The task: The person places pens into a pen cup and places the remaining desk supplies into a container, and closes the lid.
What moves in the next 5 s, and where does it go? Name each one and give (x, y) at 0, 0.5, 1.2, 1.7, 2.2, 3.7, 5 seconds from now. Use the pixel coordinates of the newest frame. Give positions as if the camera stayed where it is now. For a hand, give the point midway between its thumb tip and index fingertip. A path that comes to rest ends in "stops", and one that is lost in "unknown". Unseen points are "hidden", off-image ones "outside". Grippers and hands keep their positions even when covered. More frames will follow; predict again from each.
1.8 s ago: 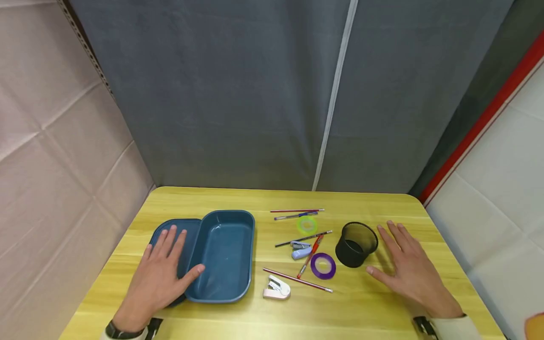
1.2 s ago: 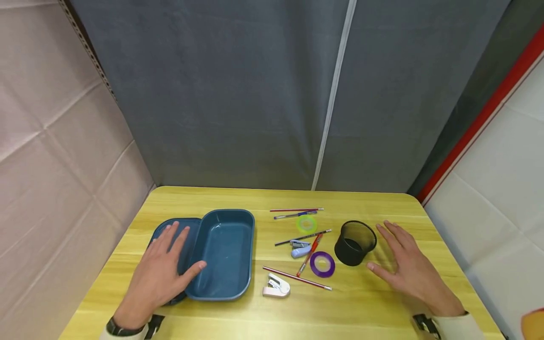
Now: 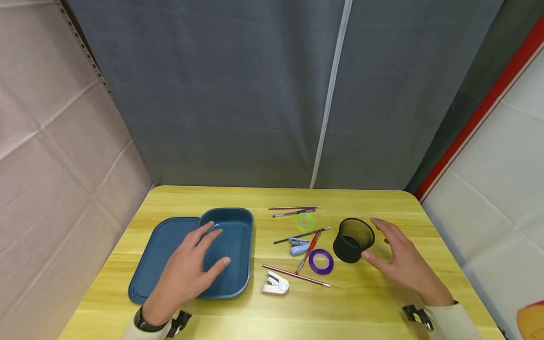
left hand: (223, 247) (241, 251) (272, 261) (291, 270) (300, 274) (313, 278) (308, 286)

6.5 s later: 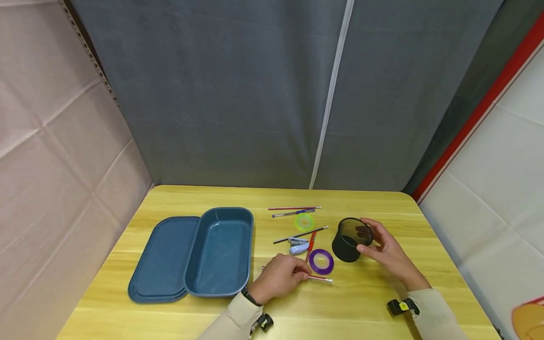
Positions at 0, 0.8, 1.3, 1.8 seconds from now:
red pencil with eraser: (308, 276) (306, 265) (308, 264) (313, 258)
left hand: (311, 277) (311, 266) (313, 265) (318, 260)

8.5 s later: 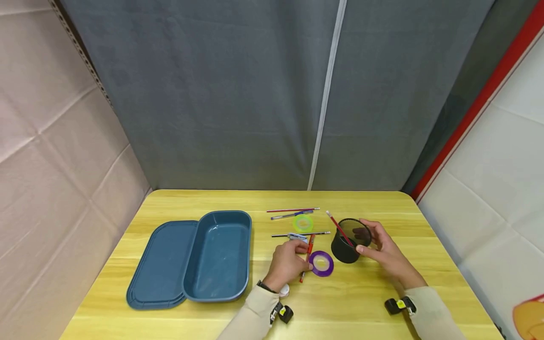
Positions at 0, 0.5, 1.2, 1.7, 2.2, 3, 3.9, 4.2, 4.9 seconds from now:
red capped pen: (308, 257) (307, 258) (307, 256) (307, 254) (309, 250) (311, 247) (326, 235) (328, 232) (328, 222)
left hand: (312, 261) (309, 261) (308, 257) (309, 257) (311, 250) (314, 244) (327, 231) (328, 228) (328, 219)

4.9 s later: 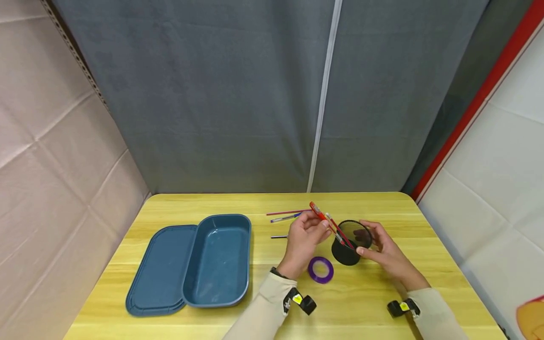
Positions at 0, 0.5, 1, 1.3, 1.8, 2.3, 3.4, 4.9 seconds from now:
red capped pen: (328, 224) (336, 229) (337, 233) (340, 237) (346, 240) stops
left hand: (328, 220) (334, 224) (337, 231) (337, 233) (332, 234) (315, 232) (288, 230) (287, 242)

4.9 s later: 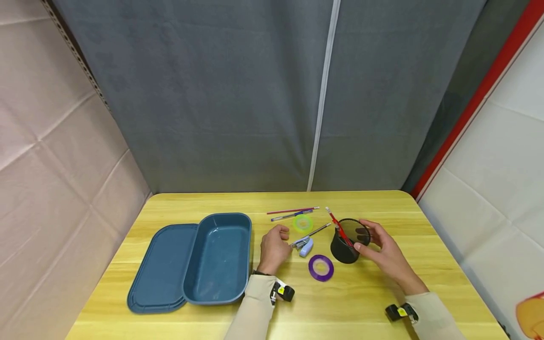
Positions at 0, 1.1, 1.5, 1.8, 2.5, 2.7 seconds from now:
dark pencil with eraser: (308, 236) (303, 234) (302, 234) (304, 231) (304, 215) (298, 213)
left hand: (287, 241) (290, 236) (294, 240) (296, 237) (301, 226) (300, 223)

